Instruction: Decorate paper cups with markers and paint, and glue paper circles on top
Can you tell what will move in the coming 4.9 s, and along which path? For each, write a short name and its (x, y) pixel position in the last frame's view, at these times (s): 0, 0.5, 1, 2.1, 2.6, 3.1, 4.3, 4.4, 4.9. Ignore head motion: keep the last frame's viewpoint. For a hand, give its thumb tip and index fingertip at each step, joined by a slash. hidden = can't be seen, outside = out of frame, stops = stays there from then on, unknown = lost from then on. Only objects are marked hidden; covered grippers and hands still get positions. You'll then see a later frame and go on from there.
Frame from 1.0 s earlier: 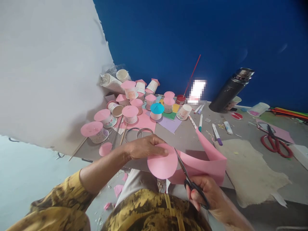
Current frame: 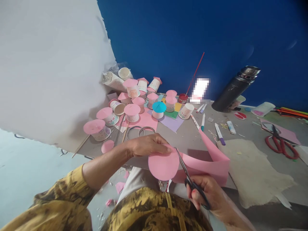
pink paper circle: (163, 163) (163, 164) (163, 167) (174, 146) (174, 165) (187, 175) (184, 136) (183, 135) (180, 129)
large pink paper sheet: (209, 166) (208, 165) (207, 166) (194, 170) (194, 170) (185, 136) (180, 152) stops
black-handled scissors: (190, 179) (189, 179) (189, 178) (208, 153) (208, 162) (217, 141) (255, 138) (253, 136) (253, 135)
left hand: (175, 154)/(173, 160) (174, 155)/(172, 160) (174, 158)/(173, 165) (178, 139)/(177, 140) (182, 157)/(184, 163) (185, 156)/(190, 170) (183, 128)/(183, 129) (182, 128)/(184, 128) (175, 120)/(177, 118)
right hand: (188, 191)/(188, 200) (189, 193)/(189, 201) (187, 193)/(187, 199) (215, 155)/(199, 157) (206, 166)/(206, 159) (203, 142)/(206, 143) (254, 140)/(261, 142) (255, 136)/(261, 138) (255, 120)/(260, 121)

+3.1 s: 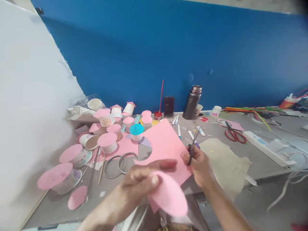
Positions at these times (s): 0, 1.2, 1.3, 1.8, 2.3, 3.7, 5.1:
pink paper circle: (167, 194) (165, 152) (165, 152) (161, 146) (158, 139) hidden (163, 156)
large pink paper sheet: (165, 153) (166, 171) (166, 171) (166, 171) (166, 171) (166, 171) (178, 166)
black-handled scissors: (192, 148) (220, 135) (218, 134) stops
left hand: (161, 174)/(171, 187) (163, 145)/(163, 145) (163, 144)/(164, 144) (154, 139)/(156, 136) (154, 135)/(155, 140) unknown
right hand: (181, 153)/(184, 153) (220, 138)/(224, 137) (220, 134)/(224, 134) (214, 122)/(217, 121) (160, 138)/(165, 142) (165, 155)/(164, 155) (173, 155)/(174, 156)

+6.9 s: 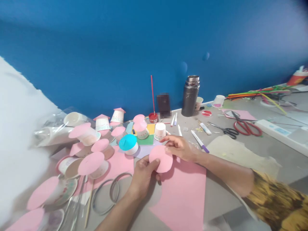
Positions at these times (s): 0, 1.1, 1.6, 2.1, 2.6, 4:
left hand: (162, 158)/(162, 162) (161, 157)/(161, 165) (162, 160)/(161, 166) (158, 158)/(157, 167) (159, 158)/(156, 168) (165, 169)/(165, 173)
right hand: (166, 152)/(160, 145) (164, 154)/(162, 147) (165, 155)/(170, 159) (161, 161)/(169, 160) (160, 159)/(167, 163) (171, 168)/(161, 157)

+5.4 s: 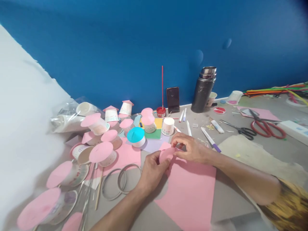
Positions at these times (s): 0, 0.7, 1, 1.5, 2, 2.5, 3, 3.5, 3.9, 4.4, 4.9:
pink paper circle: (167, 156) (168, 156) (165, 153) (168, 152) (164, 149) (152, 141) (150, 140) (152, 142) stops
black-handled scissors: (241, 130) (241, 130) (241, 130) (242, 128) (254, 129) (181, 143) (176, 162) stops
left hand: (171, 159)/(169, 166) (166, 154)/(166, 158) (166, 152)/(163, 156) (168, 152)/(165, 157) (163, 149)/(161, 154) (149, 142)/(148, 146) (146, 141)/(148, 143) (150, 142)/(149, 148) (150, 142)/(150, 146) stops
right hand: (177, 153)/(175, 151) (173, 151)/(177, 150) (176, 137)/(178, 142) (249, 127)/(249, 129) (246, 127)/(255, 137) (179, 150)/(180, 152) (175, 174)/(180, 169) (172, 170)/(182, 169) (170, 169)/(182, 171) stops

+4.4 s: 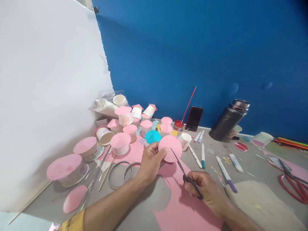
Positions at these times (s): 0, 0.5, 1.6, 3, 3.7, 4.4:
pink paper circle: (170, 149) (171, 150) (173, 151) (178, 154) (179, 161) (177, 157)
black-handled scissors: (186, 176) (186, 177) (234, 151) (258, 173) stops
left hand: (169, 148)/(167, 151) (170, 149)/(167, 152) (173, 151)/(168, 156) (178, 162)/(173, 157) (179, 165)/(177, 167) (177, 163)/(174, 172)
right hand: (180, 185)/(193, 191) (180, 184)/(191, 192) (228, 156)/(232, 160) (184, 156)/(188, 161) (183, 161)/(183, 165) (180, 164)/(186, 174)

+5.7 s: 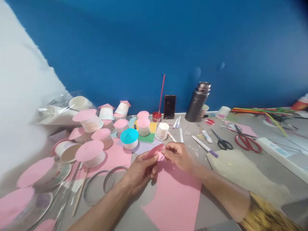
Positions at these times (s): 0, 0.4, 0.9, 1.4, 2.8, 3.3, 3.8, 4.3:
pink paper circle: (156, 153) (149, 148) (152, 149) (150, 149) (149, 148) (155, 154) (152, 152) (154, 153)
white glue tube: (207, 136) (207, 136) (207, 136) (203, 134) (175, 148) (170, 152) (176, 142) (171, 149)
left hand: (160, 155)/(160, 158) (159, 153)/(151, 160) (161, 156)/(154, 162) (159, 154)/(151, 161) (156, 153)/(158, 151) (161, 157)/(161, 153) (159, 155)/(158, 151) (161, 155)/(162, 150)
right hand: (161, 151)/(168, 159) (187, 130)/(188, 134) (209, 137)/(208, 146) (204, 132)/(206, 132) (176, 150)/(173, 148) (170, 154)/(168, 152) (177, 140)/(175, 140) (169, 153)/(168, 148)

